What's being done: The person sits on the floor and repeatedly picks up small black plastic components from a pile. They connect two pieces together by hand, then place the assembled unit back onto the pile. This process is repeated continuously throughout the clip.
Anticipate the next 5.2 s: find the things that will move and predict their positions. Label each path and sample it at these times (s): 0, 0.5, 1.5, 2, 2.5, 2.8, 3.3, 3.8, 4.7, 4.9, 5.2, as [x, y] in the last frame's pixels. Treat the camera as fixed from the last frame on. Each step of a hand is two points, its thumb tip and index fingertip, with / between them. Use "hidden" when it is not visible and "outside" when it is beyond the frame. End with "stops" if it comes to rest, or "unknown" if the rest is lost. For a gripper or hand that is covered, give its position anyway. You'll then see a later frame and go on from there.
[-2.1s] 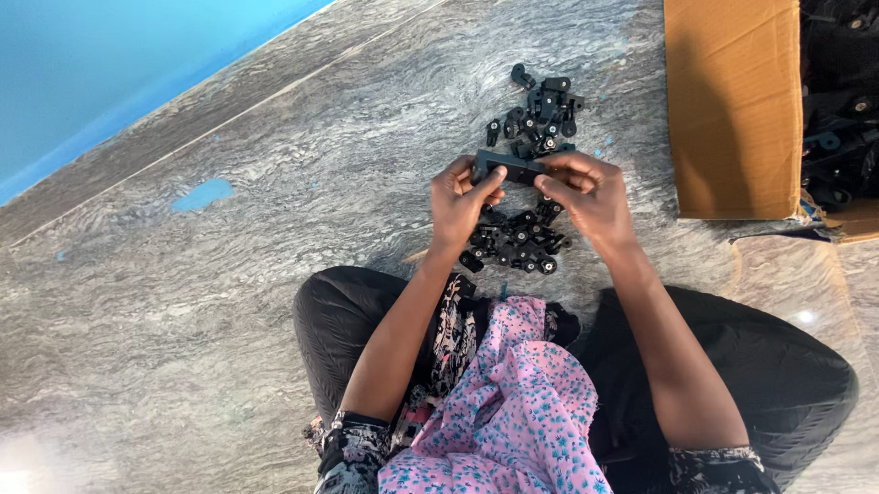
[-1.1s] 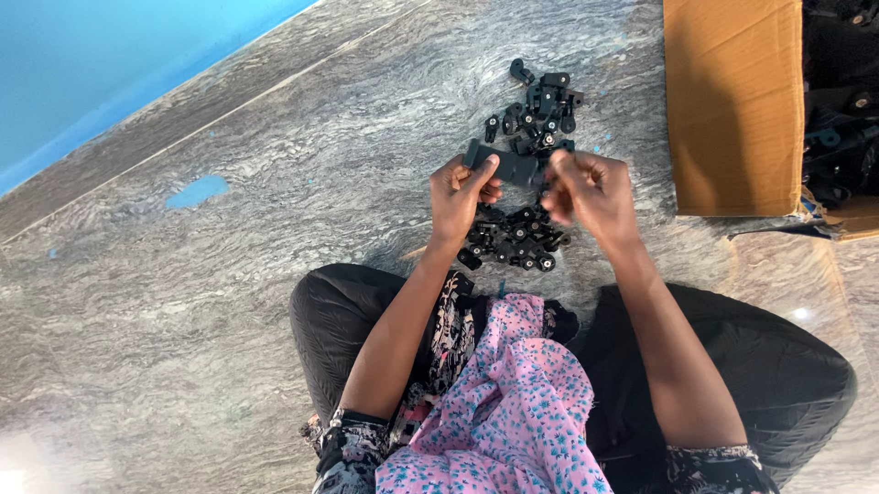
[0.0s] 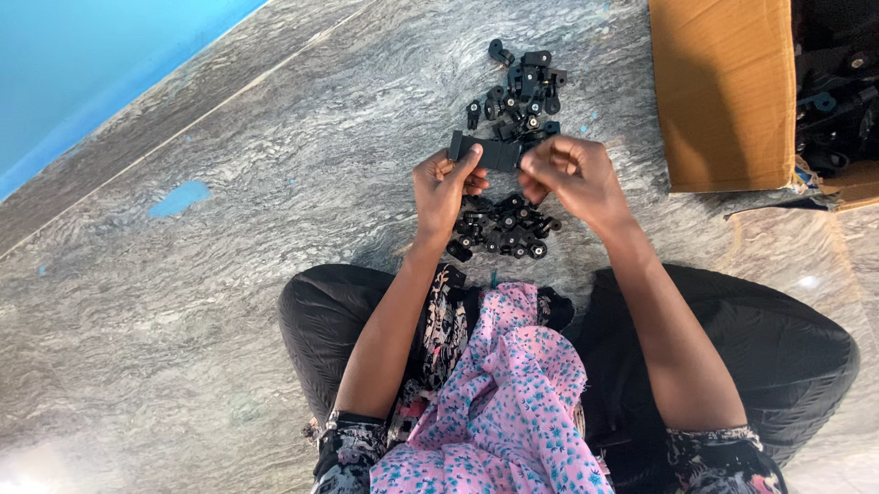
black phone holder clamp: [486, 152] [511, 149] hidden hidden hidden hidden hidden hidden hidden hidden hidden
small black plastic connector: hidden hidden [523, 167] [700, 75] hidden hidden hidden hidden hidden hidden hidden
left hand: [475, 149]/[480, 156] [500, 164]/[494, 167] [497, 165]/[502, 160] [500, 172]/[500, 161] [503, 171]/[500, 162] [508, 177]/[503, 165] [511, 177]/[506, 168] [511, 175]/[507, 169] [497, 164]/[498, 165] [496, 165]/[496, 164] [505, 185]/[504, 163]
right hand: [531, 160]/[530, 168] [536, 160]/[536, 157] [527, 179]/[526, 161] [759, 96]/[689, 90] [548, 195]/[558, 154] [532, 194]/[529, 159] [530, 182]/[521, 163] [820, 92]/[804, 63] [504, 222]/[501, 191] [520, 187]/[513, 168] [526, 189]/[511, 169]

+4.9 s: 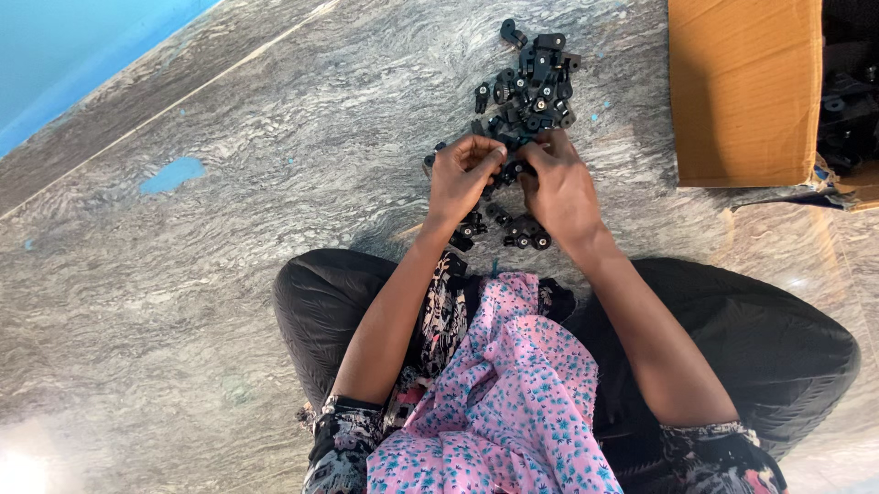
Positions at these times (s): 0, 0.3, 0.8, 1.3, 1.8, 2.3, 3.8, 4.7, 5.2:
black plastic hinged connector pieces: hidden [519, 171] [515, 162] [522, 156] [524, 157] [519, 156] [521, 137] [518, 147] [518, 148]
left hand: [501, 153]/[501, 151] [509, 173]/[509, 150] [525, 182]/[516, 146] [513, 174]/[506, 137] [509, 173]/[504, 144] [503, 164]/[496, 149] [498, 150]/[496, 139] stops
right hand: [526, 175]/[519, 156] [531, 177]/[516, 157] [538, 160]/[533, 146] [535, 158]/[540, 139] [536, 163]/[560, 132] [530, 156]/[533, 141] [538, 151]/[544, 131] [535, 153]/[539, 141] [535, 158]/[537, 145]

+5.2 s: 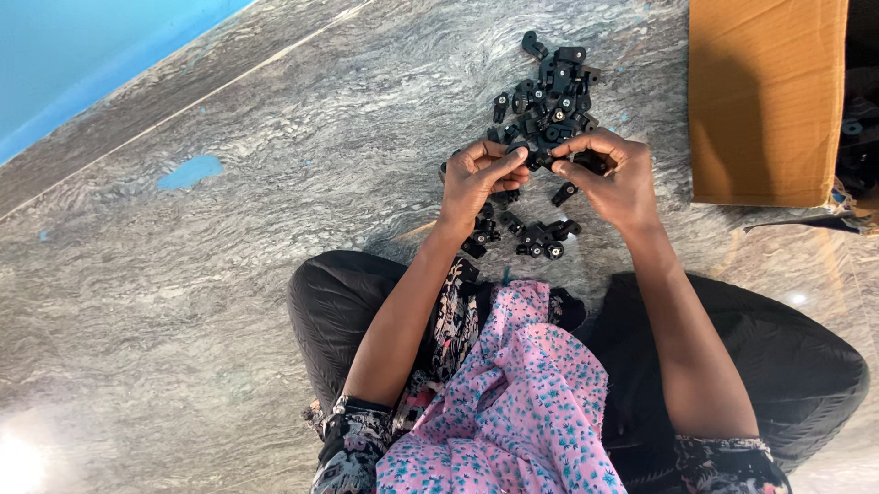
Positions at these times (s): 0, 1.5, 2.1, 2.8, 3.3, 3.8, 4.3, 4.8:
left hand: [518, 153]/[514, 159] [524, 173]/[526, 155] [521, 164]/[527, 157] [527, 172]/[523, 167] [526, 172]/[524, 165] [521, 166]/[522, 161] [512, 151]/[516, 155] [515, 158]/[515, 147]

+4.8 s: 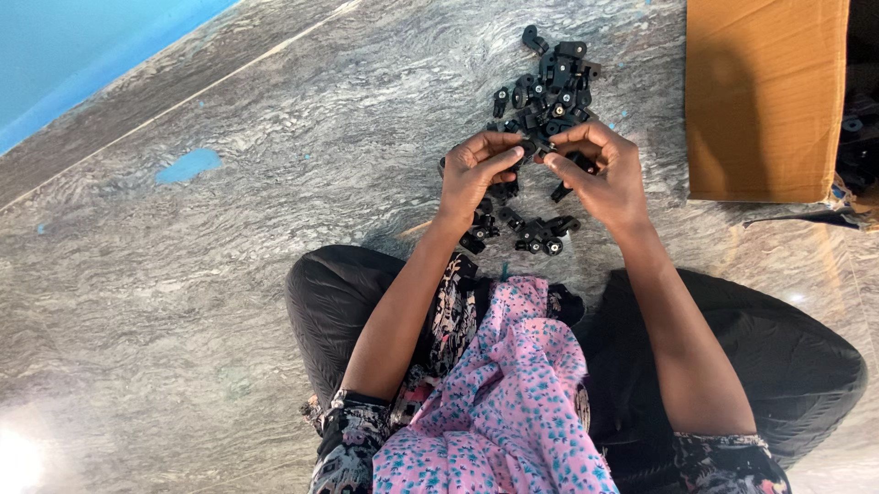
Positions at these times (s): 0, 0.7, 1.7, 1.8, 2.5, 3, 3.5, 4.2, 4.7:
black plastic hinged connector pieces: [536, 144] [531, 155] [524, 147] [524, 147] [525, 151] [529, 157] [520, 158] [530, 166] [544, 153]
right hand: [550, 158]/[556, 144] [539, 167]/[546, 156] [559, 162]/[557, 124] [561, 161]/[556, 129] [568, 148]/[561, 121] [573, 144]/[562, 122] [571, 142]/[567, 116] [547, 175]/[548, 152] [554, 162]/[556, 142]

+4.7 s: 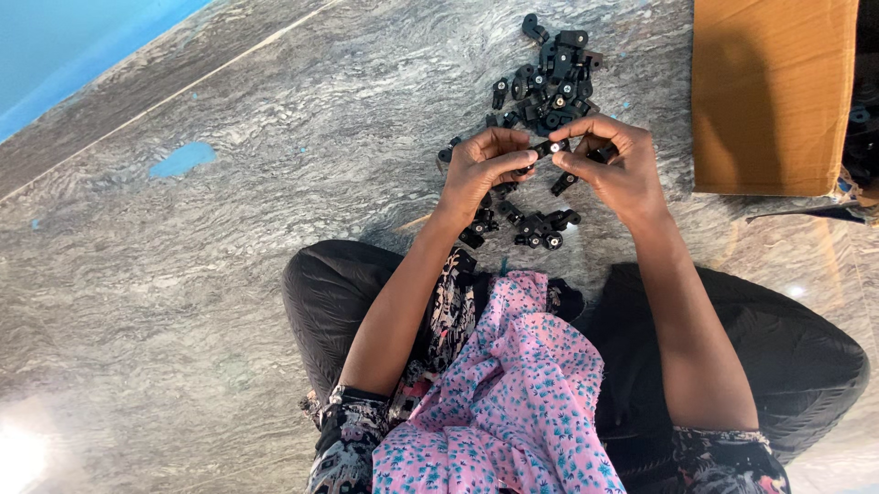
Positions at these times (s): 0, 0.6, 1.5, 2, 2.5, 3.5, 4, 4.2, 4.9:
black plastic hinged connector pieces: [544, 150] [543, 152] [546, 160] [789, 56] hidden hidden hidden hidden hidden
pile of black plastic parts: [545, 106] [545, 106] [545, 106] [545, 106] [545, 106] [545, 106] [545, 106] [540, 128] [532, 136]
left hand: [529, 155]/[525, 141] [521, 159]/[522, 144] [523, 153]/[522, 144] [498, 127]/[503, 129] [505, 134]/[504, 131] [478, 144]/[457, 123] [463, 165]/[464, 138] [484, 157]/[472, 132] [473, 210]/[445, 138]
right hand: [554, 159]/[556, 139] [572, 143]/[570, 126] [550, 172]/[547, 145] [783, 108]/[768, 117] outside/[867, 131] [561, 183]/[562, 162] [860, 108]/[845, 93] [812, 119]/[829, 98] [554, 234]/[569, 180]

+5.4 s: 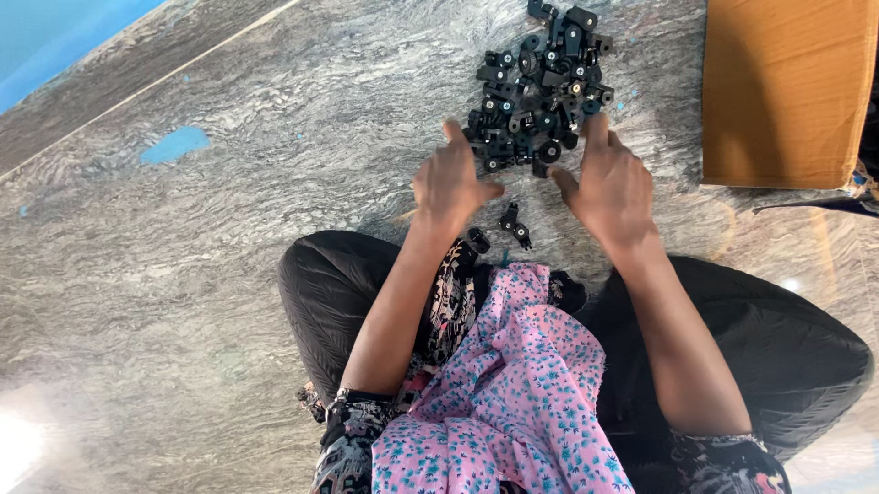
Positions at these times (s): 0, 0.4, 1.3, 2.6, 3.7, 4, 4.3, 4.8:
pile of black plastic parts: [538, 103] [556, 89] stops
handful of black connectors: [515, 225] [511, 220] [529, 176] [568, 182] [549, 177] [553, 177] [568, 175] [551, 181]
left hand: [502, 199]/[446, 134] [477, 248]/[467, 208] [509, 180]/[520, 150] [467, 207]/[451, 196] [539, 183]/[530, 170] [557, 185]/[540, 169] [575, 206]/[565, 183] [537, 183]/[541, 167]
right hand: [550, 179]/[582, 134] [514, 242]/[512, 186] [521, 190]/[521, 162] [553, 195]/[560, 181] [560, 162]/[556, 164] [563, 154]/[554, 160] [580, 150]/[561, 151] [575, 165]/[559, 165]

